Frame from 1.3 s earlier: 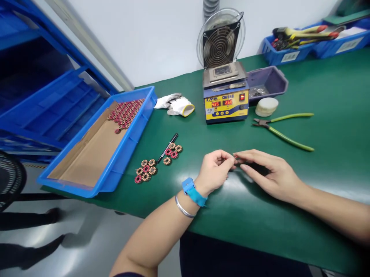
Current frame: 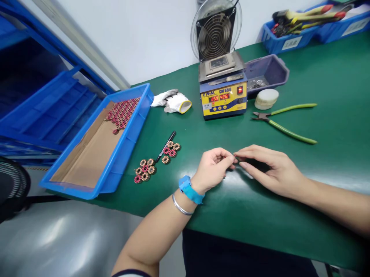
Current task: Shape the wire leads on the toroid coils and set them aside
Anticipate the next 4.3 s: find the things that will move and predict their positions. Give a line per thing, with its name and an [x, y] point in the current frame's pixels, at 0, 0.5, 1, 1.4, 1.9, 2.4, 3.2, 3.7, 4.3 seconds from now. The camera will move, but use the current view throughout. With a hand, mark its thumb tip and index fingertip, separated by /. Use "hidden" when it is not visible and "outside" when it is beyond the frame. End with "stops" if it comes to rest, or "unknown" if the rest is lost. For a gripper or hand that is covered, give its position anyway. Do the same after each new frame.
left hand: [235, 157]/[234, 161] [238, 158]/[234, 162] [240, 160]/[236, 165] [241, 169]/[240, 175] [241, 167]/[240, 171] [242, 169]/[240, 174] stops
right hand: [242, 164]/[233, 159] [243, 163]/[235, 158] [244, 162]/[239, 160] [239, 164]/[250, 175] [248, 167]/[239, 167] [246, 170]/[242, 173] [240, 169]/[246, 174] [246, 172]/[240, 170] [250, 175]/[242, 176]

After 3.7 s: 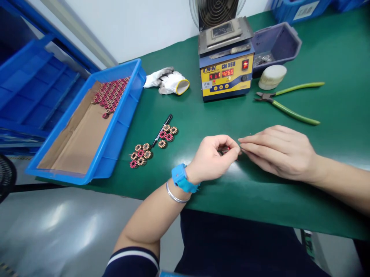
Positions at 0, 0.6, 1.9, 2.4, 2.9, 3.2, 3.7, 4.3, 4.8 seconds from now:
red toroid coil: [224, 150] hidden hidden hidden hidden [226, 150] [231, 135] [235, 136] [240, 134]
left hand: [241, 149]/[238, 156] [240, 152]/[238, 156] [250, 162]/[245, 164] [250, 162]/[246, 174] [235, 143]/[233, 147] [228, 134]/[229, 129] [235, 134]/[224, 122] [242, 140]/[223, 119] [243, 154]/[236, 132]

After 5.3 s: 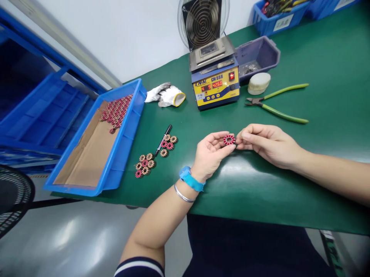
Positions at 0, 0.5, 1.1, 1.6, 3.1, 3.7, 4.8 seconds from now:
red toroid coil: [230, 140] [228, 144] [229, 148] [229, 146] [234, 149] [268, 121] [268, 121]
black marker pen: [164, 140] [164, 140] [164, 140] [164, 140] [164, 140] [164, 140] [169, 126]
left hand: [241, 146]/[229, 134] [242, 150]/[227, 141] [240, 152]/[230, 146] [244, 152]/[228, 143] [213, 132]/[203, 150] [187, 143]/[178, 131] [170, 127]/[165, 127]
right hand: [242, 137]/[242, 142] [236, 146]/[242, 148] [241, 133]/[246, 139] [241, 130]/[247, 135] [235, 155]/[233, 148] [250, 129]/[250, 111] [238, 146]/[232, 139]

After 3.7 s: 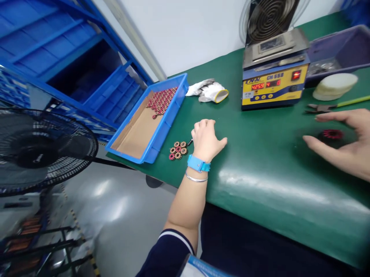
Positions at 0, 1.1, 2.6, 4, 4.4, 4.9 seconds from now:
copper toroid coil: hidden hidden hidden [288, 156] [280, 151] [284, 157]
black marker pen: [190, 142] [207, 119] hidden hidden hidden hidden
left hand: [223, 138]/[216, 125] [207, 121]/[203, 119] unknown
right hand: [306, 138]/[313, 117] [286, 153]/[281, 144] unknown

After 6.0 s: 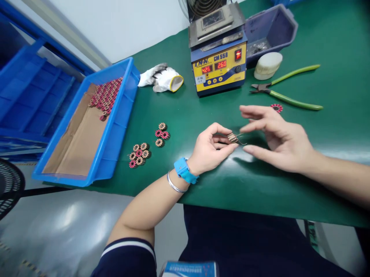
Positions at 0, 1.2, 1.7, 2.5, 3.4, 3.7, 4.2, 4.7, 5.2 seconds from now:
left hand: [250, 148]/[230, 136] [243, 147]/[240, 141] [242, 148]/[237, 132] [244, 150]/[239, 138] [241, 150]/[241, 138] [244, 149]/[244, 143] [244, 149]/[237, 136] [243, 150]/[239, 136] [246, 151]/[236, 137]
right hand: [242, 147]/[240, 139] [243, 135]/[248, 140] [241, 138]/[240, 140] [242, 139]/[244, 142] [250, 132]/[243, 133] [242, 144]/[243, 146] [244, 144]/[247, 144] [245, 144]/[243, 138] [247, 139]/[246, 137]

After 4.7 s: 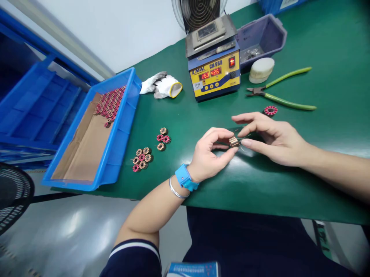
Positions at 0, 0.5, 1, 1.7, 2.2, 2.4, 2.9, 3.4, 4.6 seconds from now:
copper toroid coil: [233, 142] [233, 141] [231, 141] [228, 151] hidden hidden hidden hidden hidden
left hand: [240, 151]/[236, 138] [243, 152]/[233, 139] [242, 147]/[231, 139] [249, 156]/[239, 151] [252, 155]/[238, 154] [251, 154]/[238, 155] [238, 147]/[233, 150] [236, 145]/[232, 148] [238, 151]/[234, 154]
right hand: [242, 145]/[240, 140] [244, 141]/[243, 138] [250, 143]/[239, 144] [247, 151]/[242, 155] [247, 152]/[244, 156] [246, 153]/[244, 157] [246, 144]/[240, 143] [242, 148]/[231, 144] [242, 149]/[235, 149]

